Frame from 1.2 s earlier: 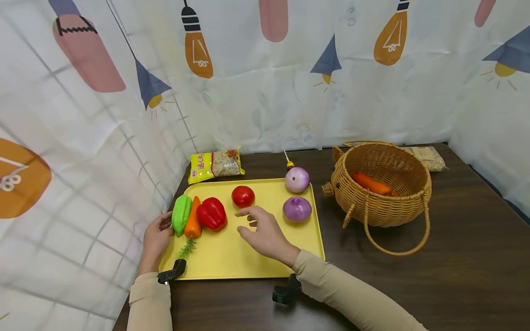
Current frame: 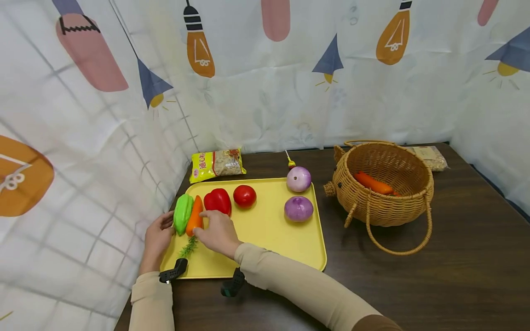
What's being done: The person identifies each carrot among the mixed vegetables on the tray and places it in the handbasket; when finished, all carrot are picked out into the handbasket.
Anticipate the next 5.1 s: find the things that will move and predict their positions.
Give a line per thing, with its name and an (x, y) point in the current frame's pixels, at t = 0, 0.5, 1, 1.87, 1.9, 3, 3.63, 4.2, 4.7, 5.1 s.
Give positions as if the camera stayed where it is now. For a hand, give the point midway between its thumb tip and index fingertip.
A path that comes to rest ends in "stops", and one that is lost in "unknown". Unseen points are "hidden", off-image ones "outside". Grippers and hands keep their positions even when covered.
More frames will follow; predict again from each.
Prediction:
orange carrot with green leaves: (195, 218) (195, 216) (195, 215) (197, 211) (197, 211) (218, 197) (259, 181) (289, 170) (320, 161) (352, 148)
red bell pepper: (218, 202) (218, 201) (220, 198) (222, 193) stops
right hand: (184, 224) (180, 223) (179, 223) (187, 219) (187, 218) (213, 202) (261, 187) (296, 174) (330, 160) (365, 145)

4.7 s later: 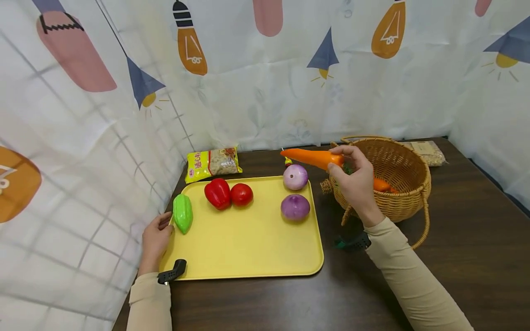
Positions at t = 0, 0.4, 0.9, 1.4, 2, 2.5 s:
orange carrot with green leaves: (315, 159) (347, 145) (383, 143) (387, 155) (386, 161) (381, 164)
right hand: (324, 158) (361, 141) (399, 137) (398, 148) (387, 156) (383, 158)

